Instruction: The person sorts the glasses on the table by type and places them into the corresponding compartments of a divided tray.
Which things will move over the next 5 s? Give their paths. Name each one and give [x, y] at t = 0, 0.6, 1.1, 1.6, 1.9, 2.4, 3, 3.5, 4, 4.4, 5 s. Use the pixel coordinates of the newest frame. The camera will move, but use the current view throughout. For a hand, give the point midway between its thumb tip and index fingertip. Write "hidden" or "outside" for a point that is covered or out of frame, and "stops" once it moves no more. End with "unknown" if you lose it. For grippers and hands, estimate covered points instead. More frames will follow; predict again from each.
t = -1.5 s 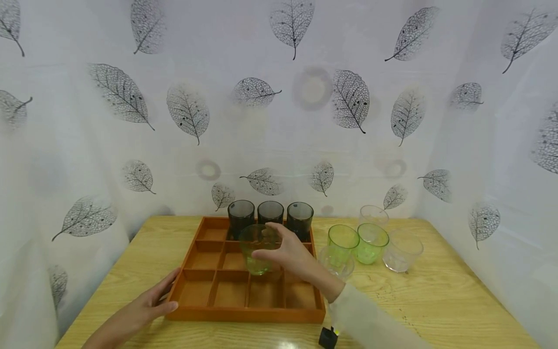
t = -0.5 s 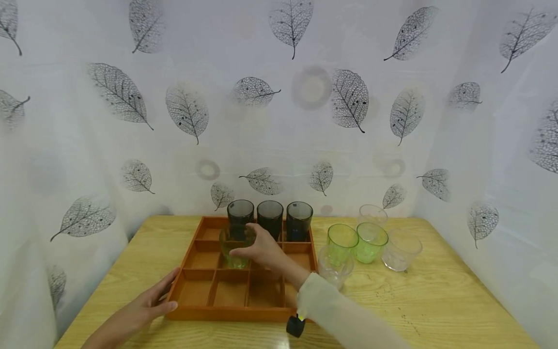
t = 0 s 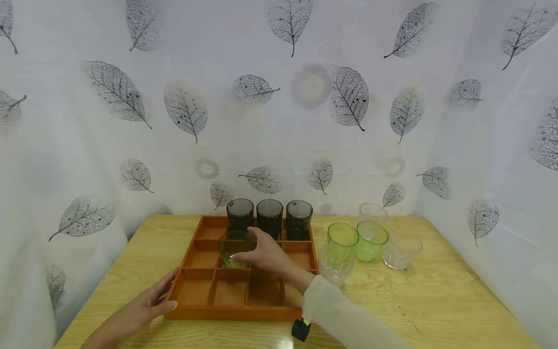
green glass: [371, 241] [371, 241] [371, 241] [371, 241] [371, 241] [371, 241] [371, 241] [371, 241] [371, 241] [373, 241] [383, 246]
right hand: [239, 242] [265, 240] [303, 235] [339, 235] [356, 238] [386, 238] [385, 232] [376, 235] [372, 236] [373, 233] [385, 238]

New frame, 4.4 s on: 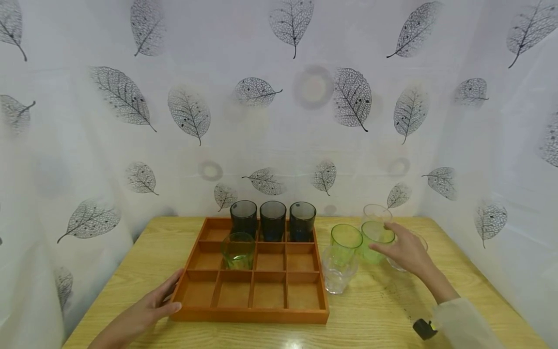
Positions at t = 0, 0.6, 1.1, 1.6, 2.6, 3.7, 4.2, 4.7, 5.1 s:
green glass: [377, 242] [386, 248] [388, 271] [368, 292] [307, 270] [275, 244] [272, 250] stops
right hand: [377, 235] [389, 239] [390, 263] [368, 282] [306, 259] [274, 233] [273, 242] [282, 242] [305, 243]

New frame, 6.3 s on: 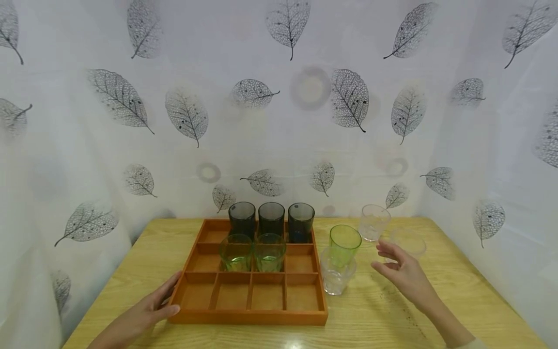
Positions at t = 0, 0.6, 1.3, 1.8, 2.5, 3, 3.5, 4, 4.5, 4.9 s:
green glass: [344, 246] [344, 246] [343, 246] [343, 244] [347, 235] [352, 222] [331, 220] [312, 228] [306, 237] [304, 243]
right hand: [375, 252] [363, 246] [354, 239] [350, 237] [352, 228] [359, 214] [337, 212] [316, 218] [309, 230] [307, 234]

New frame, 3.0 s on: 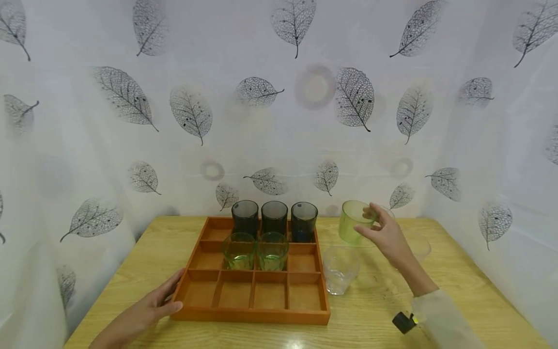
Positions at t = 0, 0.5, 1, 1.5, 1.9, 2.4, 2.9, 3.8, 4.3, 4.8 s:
green glass: [356, 222] [335, 220] [315, 227] [309, 237] [307, 242] [306, 248] [306, 251] stops
right hand: [363, 214] [341, 211] [319, 218] [312, 229] [310, 234] [310, 238] [310, 245] [334, 241] [355, 249] [362, 260]

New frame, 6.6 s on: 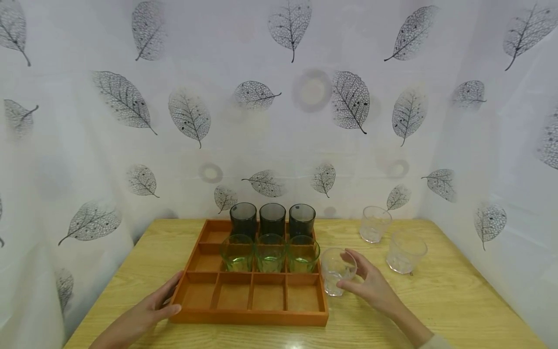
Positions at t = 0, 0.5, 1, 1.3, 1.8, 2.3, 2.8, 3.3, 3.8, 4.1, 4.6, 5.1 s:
clear glass: [337, 271] [341, 273] [350, 279] [350, 285] [343, 287] [328, 285] [296, 285] [269, 283] [244, 281] [234, 280] [230, 281] [231, 286]
right hand: [341, 265] [343, 265] [352, 271] [352, 276] [345, 276] [331, 275] [299, 275] [271, 273] [245, 271] [236, 269] [231, 272] [231, 281]

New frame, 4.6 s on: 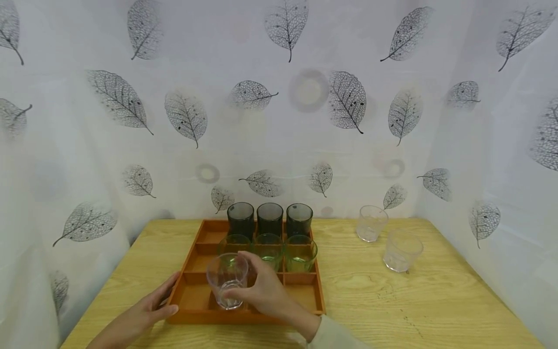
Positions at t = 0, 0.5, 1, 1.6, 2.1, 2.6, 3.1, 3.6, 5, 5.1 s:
right hand: [229, 272] [229, 281] [241, 278] [283, 276] [326, 272] [366, 271] [401, 271] [421, 264] [408, 246] [407, 248]

